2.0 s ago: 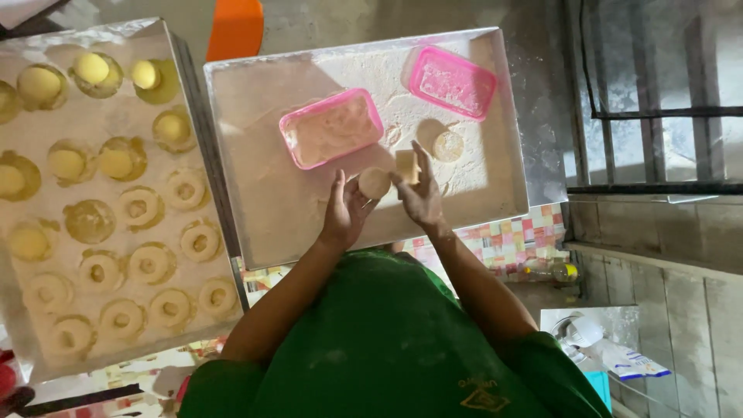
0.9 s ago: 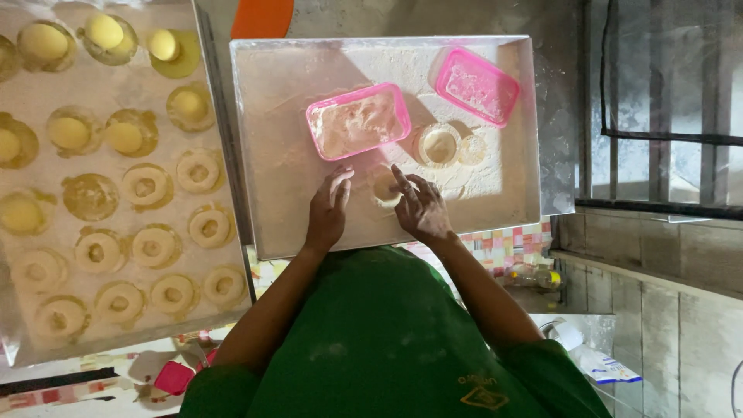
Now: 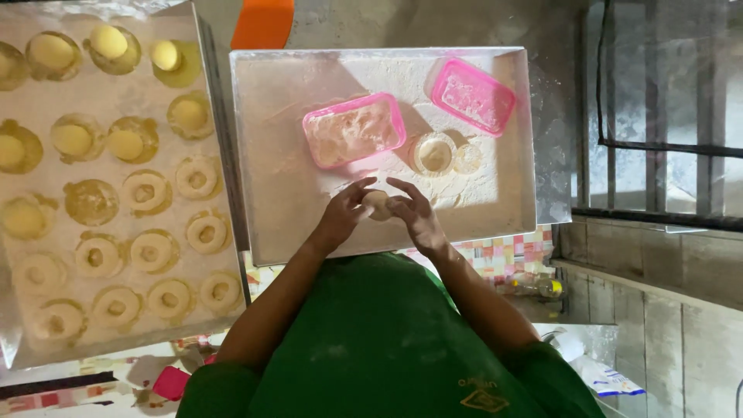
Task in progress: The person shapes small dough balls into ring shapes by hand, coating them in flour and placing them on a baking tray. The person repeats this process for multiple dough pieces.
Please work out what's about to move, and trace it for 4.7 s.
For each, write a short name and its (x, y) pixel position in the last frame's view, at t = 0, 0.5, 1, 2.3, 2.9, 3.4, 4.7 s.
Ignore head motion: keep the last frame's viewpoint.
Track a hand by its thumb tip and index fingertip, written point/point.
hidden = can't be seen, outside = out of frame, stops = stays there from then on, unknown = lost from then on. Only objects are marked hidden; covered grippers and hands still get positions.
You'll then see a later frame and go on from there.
pale dough piece: (377, 204) (391, 201) (397, 202) (401, 192) (396, 191) (411, 179) (387, 201)
left hand: (371, 208)/(372, 178) (384, 212)/(380, 172) (379, 193)/(389, 150) (392, 245)/(394, 160) (378, 237)/(383, 155) (389, 216)/(394, 149) (370, 161)/(392, 160)
right hand: (387, 203)/(387, 178) (393, 213)/(404, 175) (390, 209)/(411, 161) (400, 169)/(436, 118) (395, 178)/(427, 123) (419, 178)/(445, 116) (422, 194)/(403, 167)

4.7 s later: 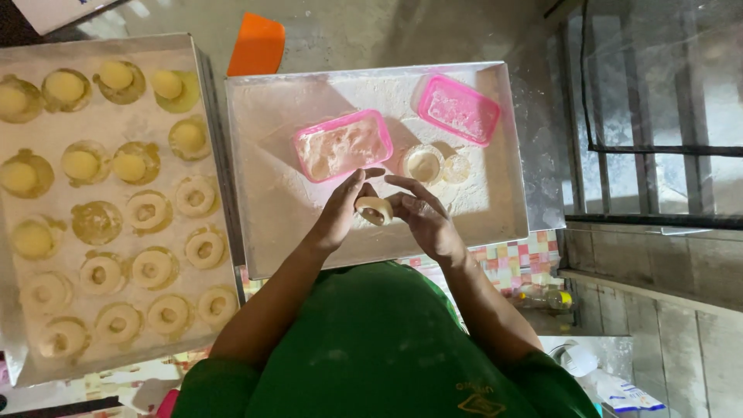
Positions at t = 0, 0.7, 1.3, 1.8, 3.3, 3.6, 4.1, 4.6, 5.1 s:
pale dough piece: (374, 210) (389, 197) (383, 198) (364, 200) (343, 142) (353, 135) (360, 133) (354, 141) (349, 151)
pink plastic flour tub: (342, 145) (342, 145) (342, 145) (342, 145) (352, 146) (356, 154) stops
left hand: (356, 172)/(379, 170) (337, 180)/(363, 160) (330, 183)/(353, 157) (329, 176)/(347, 147) (307, 144)/(291, 134) (336, 122)/(344, 109) (314, 108)/(336, 100) (333, 114)/(346, 101) (320, 128)/(334, 107)
right hand: (407, 202)/(389, 177) (438, 166)/(420, 170) (427, 170)/(407, 164) (401, 171)/(372, 166) (338, 157)/(352, 137) (353, 150)/(348, 119) (382, 117)/(380, 93) (387, 107)/(365, 105) (383, 106)/(358, 114)

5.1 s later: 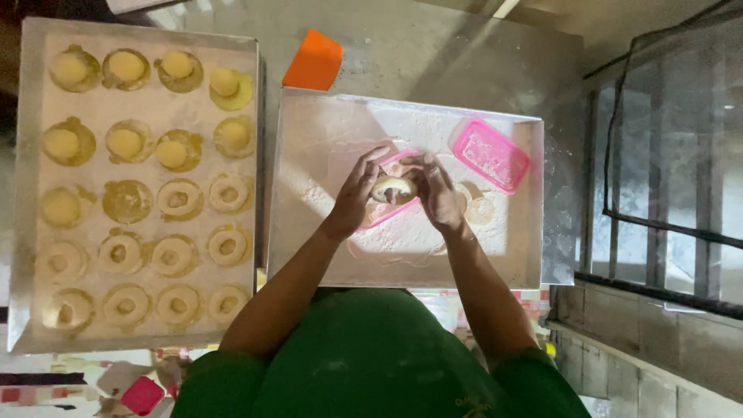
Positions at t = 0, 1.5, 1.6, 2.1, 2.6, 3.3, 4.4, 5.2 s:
pale dough piece: (392, 189) (107, 192) (103, 192) (105, 195) stops
yellowish dough ball: (59, 207) (59, 207) (59, 207) (59, 207) (59, 207) (59, 207) (295, 179) (362, 194)
left hand: (372, 165)/(385, 147) (85, 200)/(73, 193) (80, 202)/(64, 190) (102, 229)/(96, 209) (80, 236)/(73, 211) (73, 235)/(52, 223) (210, 233)/(208, 219) (179, 223)/(166, 202)
right hand: (431, 152)/(404, 155) (100, 191)/(95, 172) (96, 188)/(89, 173) (99, 181)/(96, 170) (109, 183)/(106, 172) (45, 183)/(49, 171) (274, 186)/(287, 163) (351, 207)/(357, 181)

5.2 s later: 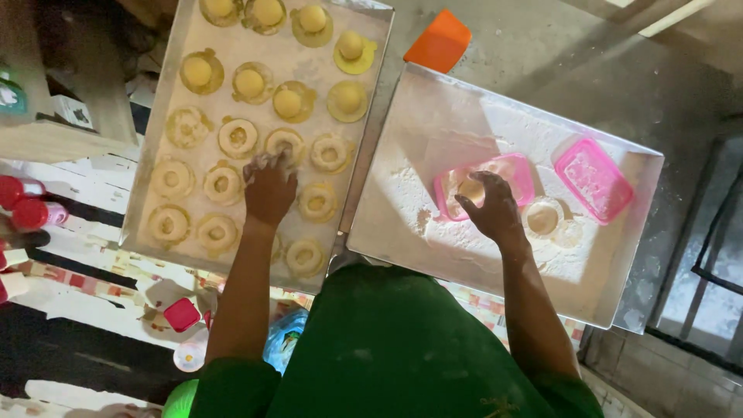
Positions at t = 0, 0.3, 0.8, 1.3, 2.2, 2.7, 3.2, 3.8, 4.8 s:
left hand: (295, 173)/(288, 151) (292, 172)/(277, 149) (380, 192)/(377, 177) (435, 230)/(436, 219) (286, 150)/(279, 140) (240, 131)/(258, 113) (230, 145)/(251, 124) (255, 144)/(265, 123) (285, 141)/(276, 134)
right hand: (460, 199)/(471, 176) (452, 203)/(461, 176) (463, 211)/(467, 182) (479, 199)/(486, 177) (330, 162)/(328, 128) (305, 119)/(286, 108) (307, 103)/(287, 107) (295, 97)/(274, 105) (291, 136)/(288, 118)

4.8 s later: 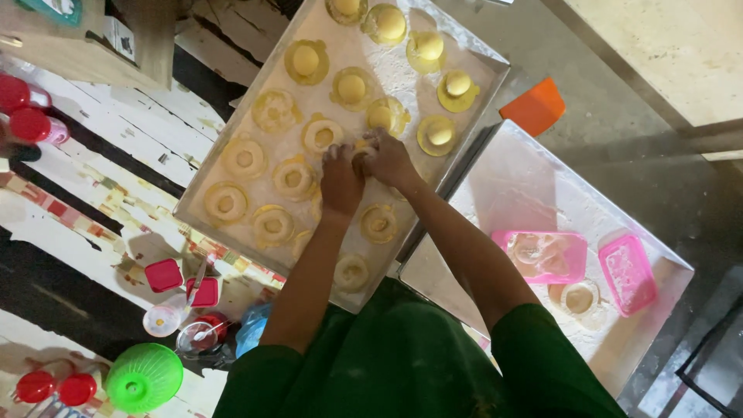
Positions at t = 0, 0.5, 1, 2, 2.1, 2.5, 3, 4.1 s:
yellowish dough ball: (528, 250) (528, 250) (528, 250) (547, 253) (595, 270) (614, 295) (584, 314) hidden
pink plastic flour tub: (539, 255) (539, 255) (539, 255) (544, 250) (557, 240) stops
round cream dough mold cup: (579, 297) (579, 297) (579, 297) (579, 297) (582, 295) (589, 289) (556, 305) (546, 298)
small clear round press lid: (596, 318) (596, 318) (596, 318) (596, 318) (596, 318) (596, 318) (596, 318) (548, 295)
left hand: (360, 160)/(352, 151) (356, 165)/(356, 157) (352, 180)/(353, 171) (523, 316)/(522, 307) (528, 310)/(530, 296) (554, 284)/(549, 263) (566, 319)/(568, 300) (551, 299)/(546, 291)
right hand: (365, 157)/(367, 138) (377, 156)/(381, 143) (397, 179)/(401, 163) (531, 256)/(543, 245) (575, 268)/(587, 259) (586, 299)/(620, 282) (577, 313)/(602, 302) (537, 318)/(555, 299)

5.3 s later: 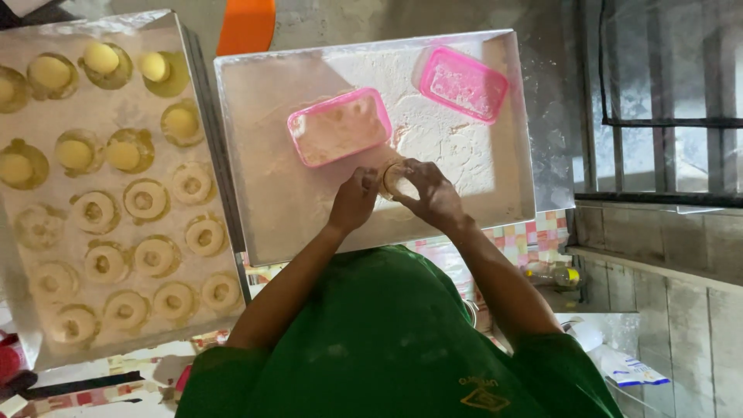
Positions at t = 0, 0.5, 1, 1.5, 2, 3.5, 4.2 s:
yellowish dough ball: hidden hidden hidden hidden (395, 184) (380, 185) (367, 186)
round cream dough mold cup: (399, 181) (392, 176) (391, 181) (394, 180) (396, 184) (422, 173) (424, 148)
small clear round press lid: (399, 179) (393, 172) (392, 175) (395, 178) (398, 179) (459, 143) (459, 143)
left hand: (380, 178)/(372, 180) (382, 177)/(365, 185) (382, 178)/(372, 185) (382, 180)/(363, 187) (370, 186)/(368, 185) (334, 168)/(372, 166) (331, 190)/(340, 183)
right hand: (396, 197)/(401, 171) (399, 177)/(408, 167) (399, 179)/(409, 168) (403, 180)/(412, 168) (400, 196)/(412, 162) (418, 165)/(432, 144) (384, 199)/(375, 165)

